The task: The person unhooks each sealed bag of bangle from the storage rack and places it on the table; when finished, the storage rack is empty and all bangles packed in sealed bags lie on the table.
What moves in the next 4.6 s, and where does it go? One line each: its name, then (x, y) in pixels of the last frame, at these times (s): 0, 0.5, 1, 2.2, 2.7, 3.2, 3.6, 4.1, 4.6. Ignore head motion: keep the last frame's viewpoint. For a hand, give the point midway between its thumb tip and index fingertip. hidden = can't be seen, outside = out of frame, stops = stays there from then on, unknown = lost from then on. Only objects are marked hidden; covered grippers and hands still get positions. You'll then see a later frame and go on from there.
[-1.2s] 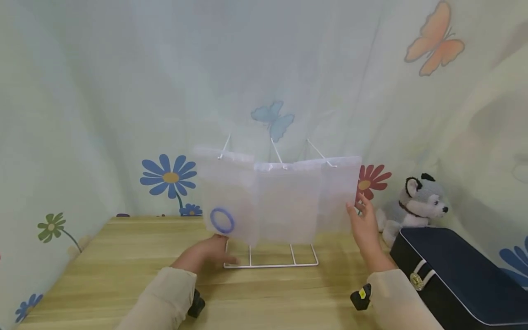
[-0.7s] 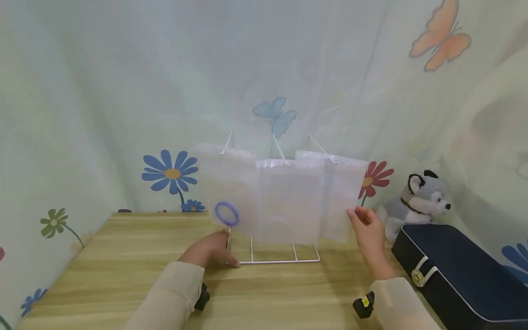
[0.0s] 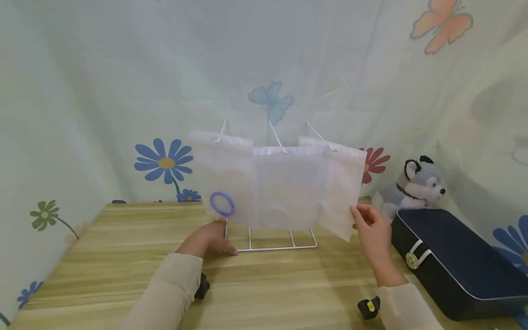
sealed bag with white bangle: (333, 188) (335, 194) (338, 200) (346, 205) (351, 214) (363, 234) (377, 242) (375, 247) (356, 231)
right hand: (345, 205) (348, 211) (349, 217) (364, 215) (371, 221) (384, 233) (396, 237) (391, 230) (373, 220)

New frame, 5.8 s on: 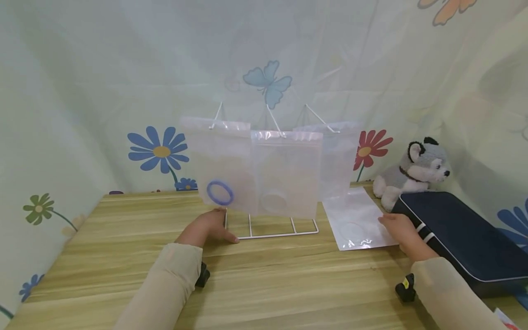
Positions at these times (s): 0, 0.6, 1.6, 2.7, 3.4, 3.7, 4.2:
sealed bag with white bangle: (335, 160) (335, 160) (335, 160) (339, 170) (343, 183) (348, 188) (360, 192)
right hand: (375, 214) (357, 204) (341, 171) (339, 188) (348, 203) (355, 204) (367, 205)

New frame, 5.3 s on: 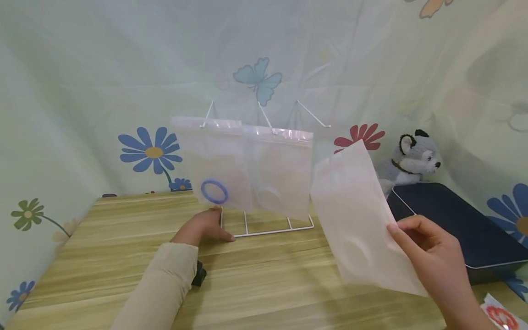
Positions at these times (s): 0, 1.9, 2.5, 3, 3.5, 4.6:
sealed bag with white bangle: (364, 223) (398, 290) (398, 283) (398, 274) stops
right hand: (380, 225) (424, 298) unknown

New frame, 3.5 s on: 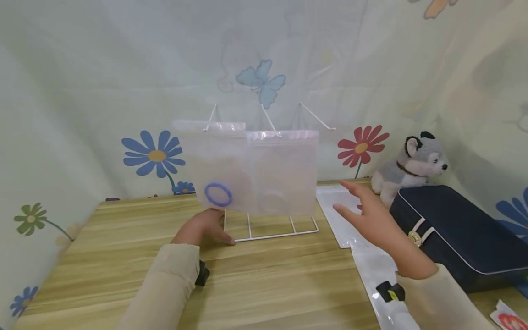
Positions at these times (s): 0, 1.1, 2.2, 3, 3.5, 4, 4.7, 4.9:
sealed bag with pale bangle: (282, 173) (284, 178) (290, 189) (297, 208) (310, 248) (325, 272) (318, 299) (320, 299)
right hand: (331, 193) (301, 193) (308, 208) (313, 213) (315, 237) (330, 249) (350, 299) (351, 303)

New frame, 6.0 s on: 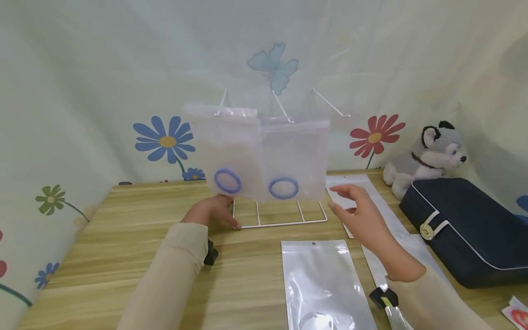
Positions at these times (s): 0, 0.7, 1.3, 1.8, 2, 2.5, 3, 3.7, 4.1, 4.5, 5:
sealed bag with blue bangle: (295, 160) (295, 160) (294, 167) (293, 179) (294, 184) (296, 205) (294, 255) (282, 282) (259, 283) (239, 288) (232, 288)
right hand: (324, 196) (316, 171) (305, 194) (302, 212) (301, 215) (305, 220) (292, 244) (283, 275) (284, 290) (272, 299) (291, 233)

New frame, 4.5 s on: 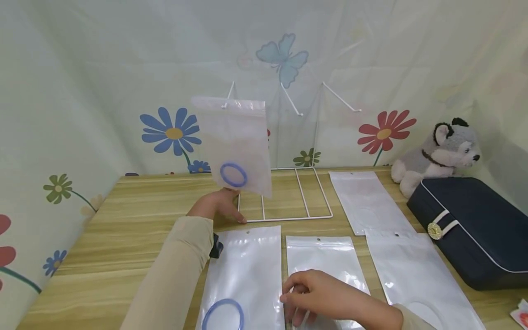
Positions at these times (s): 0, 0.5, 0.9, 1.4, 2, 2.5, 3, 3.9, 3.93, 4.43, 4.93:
sealed bag with blue bangle: (234, 147) (234, 147) (234, 147) (234, 147) (234, 147) (237, 150) (233, 147) (221, 158) (221, 158) (202, 166) (189, 180)
left hand: (239, 202) (239, 203) (239, 203) (239, 204) (224, 177) (200, 143) (198, 153) (180, 155) (179, 155) (159, 161) (153, 173)
right hand: (277, 295) (296, 229) (309, 204) (312, 212) (315, 215) (313, 212) (315, 216) (313, 211) stops

